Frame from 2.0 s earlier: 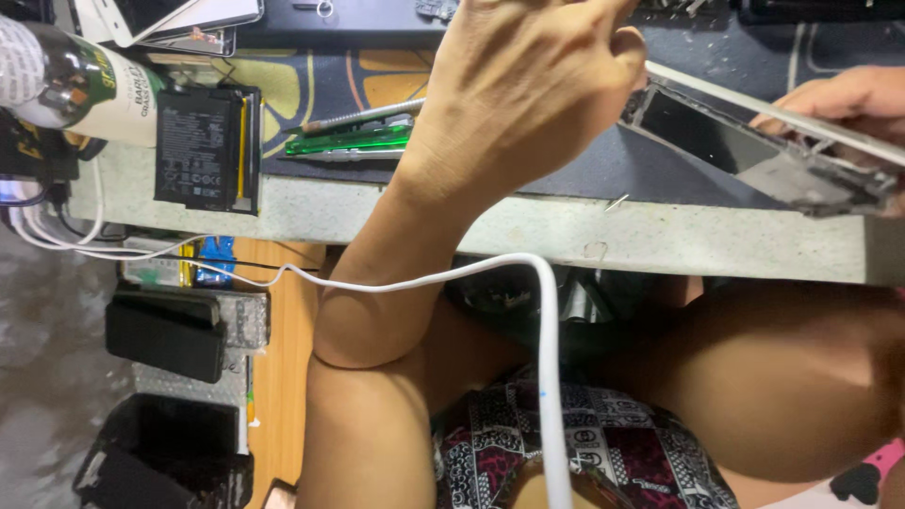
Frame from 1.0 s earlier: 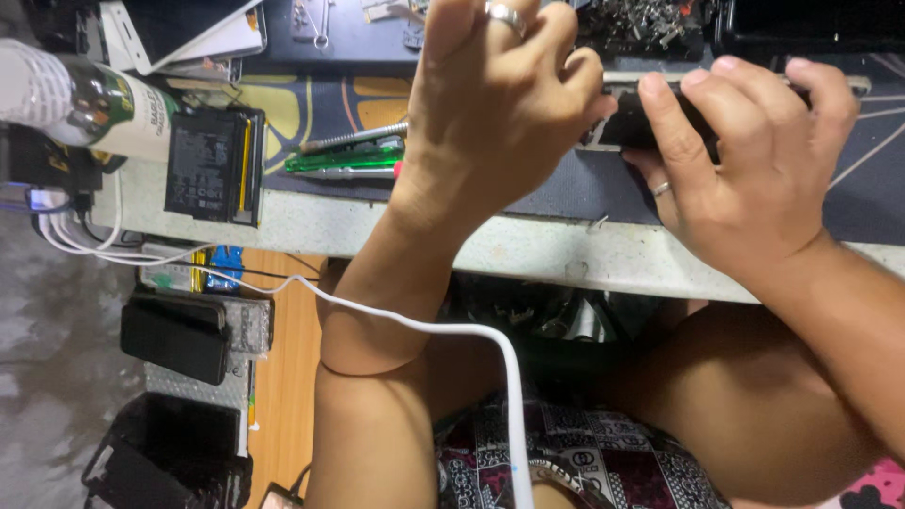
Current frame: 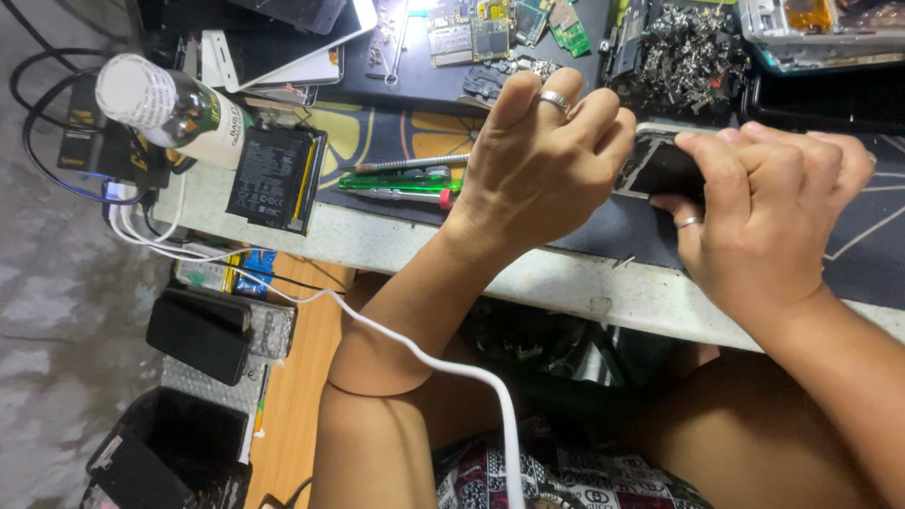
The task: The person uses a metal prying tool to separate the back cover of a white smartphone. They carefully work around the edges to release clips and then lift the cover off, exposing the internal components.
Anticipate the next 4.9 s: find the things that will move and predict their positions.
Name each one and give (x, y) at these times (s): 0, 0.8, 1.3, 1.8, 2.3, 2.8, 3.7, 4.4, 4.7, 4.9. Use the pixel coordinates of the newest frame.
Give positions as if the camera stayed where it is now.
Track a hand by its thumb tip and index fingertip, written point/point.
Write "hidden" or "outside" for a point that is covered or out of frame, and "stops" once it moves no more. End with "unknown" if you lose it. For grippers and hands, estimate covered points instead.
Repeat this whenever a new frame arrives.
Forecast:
white smartphone: (707, 167) (709, 163) (699, 162) (695, 151) (696, 161) (717, 182) (765, 188) (763, 197) (760, 192) (752, 178)
metal prying tool: hidden (471, 119) (523, 126) (570, 133) (613, 140) (626, 145) (649, 156) (648, 179) (648, 179) (648, 153)
left hand: (600, 130)/(602, 124) (608, 136)/(595, 151) (609, 133)/(604, 147) (587, 120)/(599, 122) (604, 139)/(582, 126) (604, 139)/(597, 146) (647, 155)/(620, 153) (636, 175)/(617, 166) (633, 171)/(611, 163) (637, 147)/(620, 147)
right hand: (667, 199)/(692, 149) (693, 201)/(705, 160) (693, 207)/(703, 161) (702, 207)/(696, 156) (691, 207)/(686, 159) (642, 219)/(689, 147) (642, 203)/(683, 148) (640, 214)/(683, 183) (643, 214)/(688, 178) (657, 216)/(699, 162)

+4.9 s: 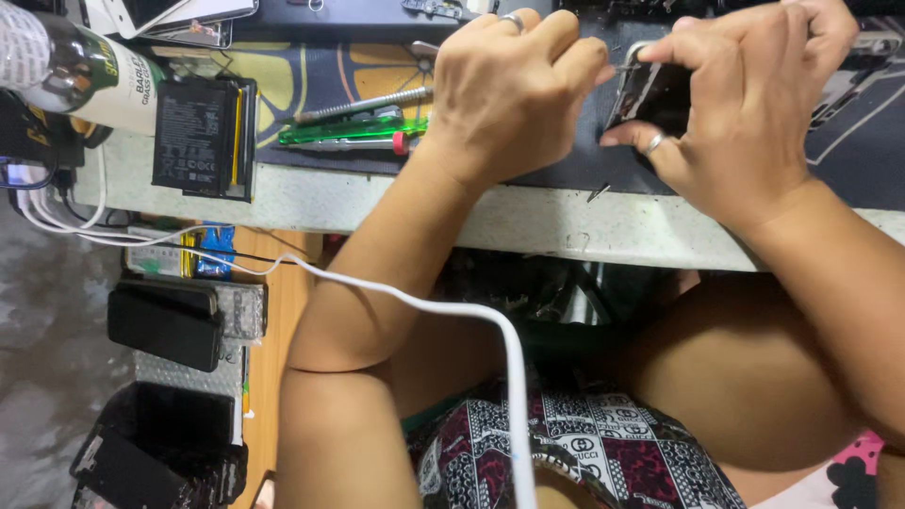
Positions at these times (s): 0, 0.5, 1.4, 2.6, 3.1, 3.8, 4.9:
white smartphone: (735, 85) (726, 87) (725, 95) (757, 93) (733, 91) (734, 100) (740, 101)
metal prying tool: (617, 68) (546, 97) (431, 144) hidden hidden (616, 81) hidden
left hand: (603, 62)/(584, 64) (573, 103)/(553, 111) (603, 85)/(579, 71) (609, 67)/(589, 78) (590, 80)/(588, 68) (578, 81)/(586, 76) (590, 108)/(571, 111)
right hand: (632, 144)/(675, 73) (636, 140)/(682, 63) (645, 131)/(677, 69) (643, 123)/(677, 72) (628, 147)/(673, 81) (640, 139)/(670, 101) (657, 123)/(659, 92)

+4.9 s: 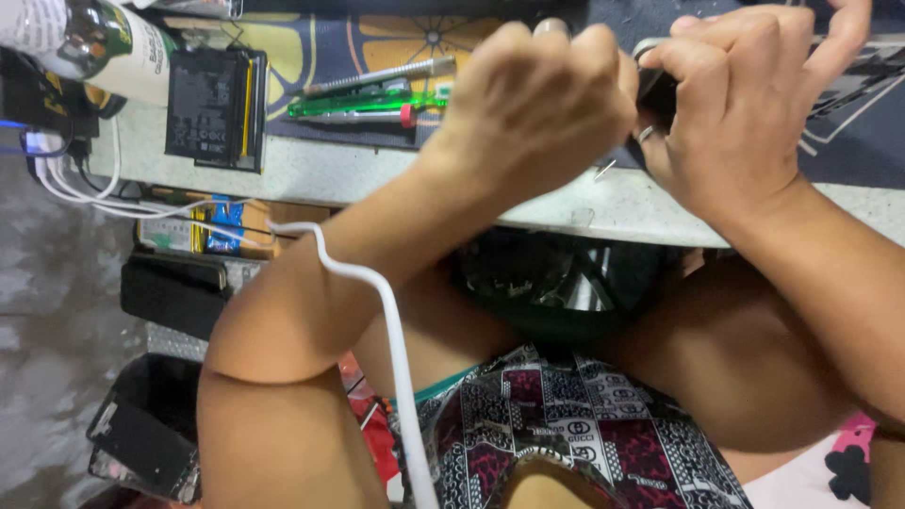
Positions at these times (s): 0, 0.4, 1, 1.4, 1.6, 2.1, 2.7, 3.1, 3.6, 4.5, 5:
white smartphone: (756, 82) (716, 78) (725, 78) (731, 75) (731, 71) (729, 73) (717, 80) (707, 73) (700, 67) (700, 86) outside
metal prying tool: hidden hidden hidden (422, 6) outside outside outside (543, 10) (601, 34) (599, 22) (572, 77)
left hand: (601, 86)/(582, 88) (585, 80)/(569, 75) (558, 89)/(545, 98) (592, 67)/(550, 94) (601, 57)/(539, 80) (585, 62)/(553, 69) (584, 49)/(552, 58) (561, 56)/(558, 65) (588, 43)/(564, 45) (613, 59)/(600, 67) (628, 40)/(637, 2)
right hand: (670, 105)/(673, 72) (673, 127)/(720, 42) (675, 106)/(664, 58) (682, 102)/(663, 58) (676, 108)/(670, 57) (676, 117)/(673, 70) (675, 131)/(670, 74) (666, 131)/(676, 58) (682, 138)/(697, 46) (778, 103)/(830, 58) (865, 77)/outside

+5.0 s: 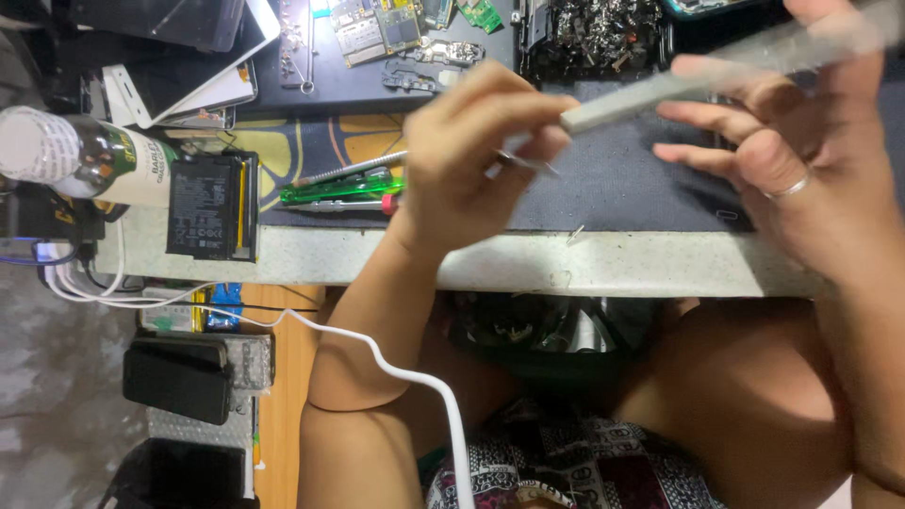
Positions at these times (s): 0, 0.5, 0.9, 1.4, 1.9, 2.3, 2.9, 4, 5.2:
white smartphone: (721, 73) (710, 75) (631, 105) (644, 123) (656, 127) (668, 119) (728, 121) (755, 135) (684, 148)
metal prying tool: (520, 161) (568, 181) (546, 200) (541, 201) (548, 213) (563, 211) (566, 187) (580, 166) (495, 140)
left hand: (561, 131)/(563, 104) (594, 179)/(608, 122) (598, 192)/(588, 123) (592, 165)/(567, 148) (586, 163)/(562, 150) (609, 177)/(577, 151) (601, 137)/(590, 117) (548, 151)/(555, 160) (405, 88)/(388, 89)
right hand: (759, 145)/(801, 18) (646, 153)/(808, 3) (592, 205)/(708, 49) (609, 195)/(696, 106) (633, 199)/(707, 110) (652, 197)/(724, 104) (782, 119)/(730, 54) (827, 69)/(710, 98) (696, 157)/(680, 133)

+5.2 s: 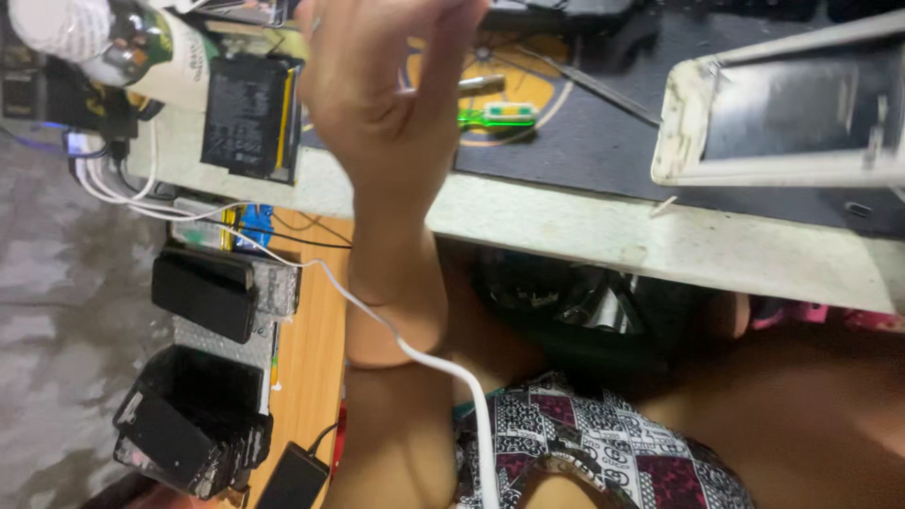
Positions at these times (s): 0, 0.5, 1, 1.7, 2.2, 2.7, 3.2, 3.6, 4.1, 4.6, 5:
white smartphone: (792, 120) (801, 124) (808, 128) (719, 195) (710, 196) (709, 196) (709, 199) (706, 200) (707, 199) (697, 196) (704, 204)
red-capped screwdriver: (395, 141) (395, 141) (423, 140) (462, 123) (542, 109) (543, 102) (559, 103) (608, 67) (649, 53) (633, 63) (608, 74)
left hand: outside (331, 80)/(325, 64) (397, 145)/(402, 132) (512, 126)/(456, 87) (572, 119)/(538, 97) (575, 115)/(537, 85) (594, 114)/(565, 86) (620, 116)/(611, 59) (643, 115)/(645, 49) (639, 106)/(640, 38) (623, 98)/(615, 32)

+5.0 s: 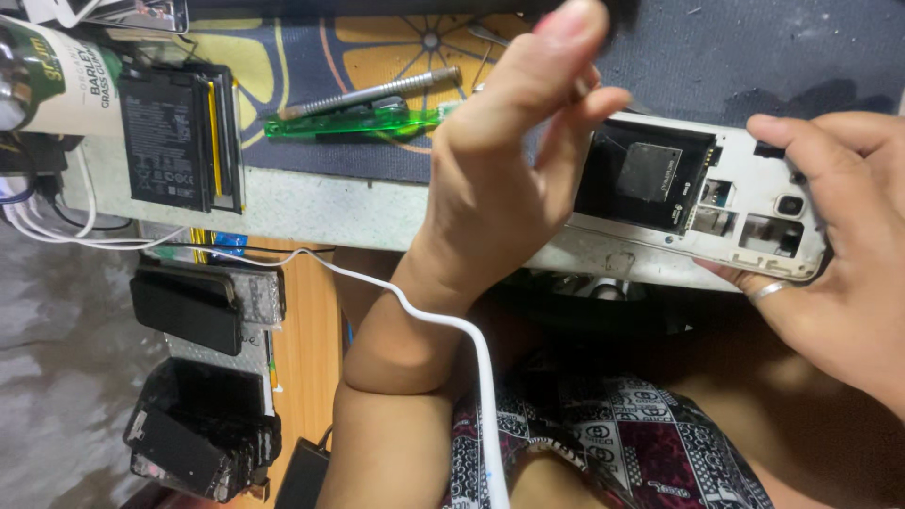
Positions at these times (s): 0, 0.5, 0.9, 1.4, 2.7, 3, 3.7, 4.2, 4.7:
white smartphone: (696, 192) (695, 185) (707, 188) (705, 187) (705, 189) (706, 176) (722, 182) (735, 183) (699, 188)
red-capped screwdriver: (573, 64) (557, 65) (601, 68) (512, 141) (583, 154) (497, 141) (287, 110) (279, 70) hidden
left hand: (594, 89)/(574, 19) (599, 91)/(574, 21) (614, 105)/(601, 37) (557, 135)/(481, 91) (563, 180)/(612, 147) (575, 155)/(610, 109) (368, 91)/(204, 116) (324, 65)/(261, 66) (337, 81)/(311, 78)
right hand: (714, 255)/(763, 133) (714, 253)/(765, 129) (722, 254)/(775, 120) (720, 256)/(774, 122) (747, 258)/(771, 127) (734, 251)/(774, 118) (758, 241)/(795, 132) (764, 242)/(808, 138) (762, 264)/(793, 159)

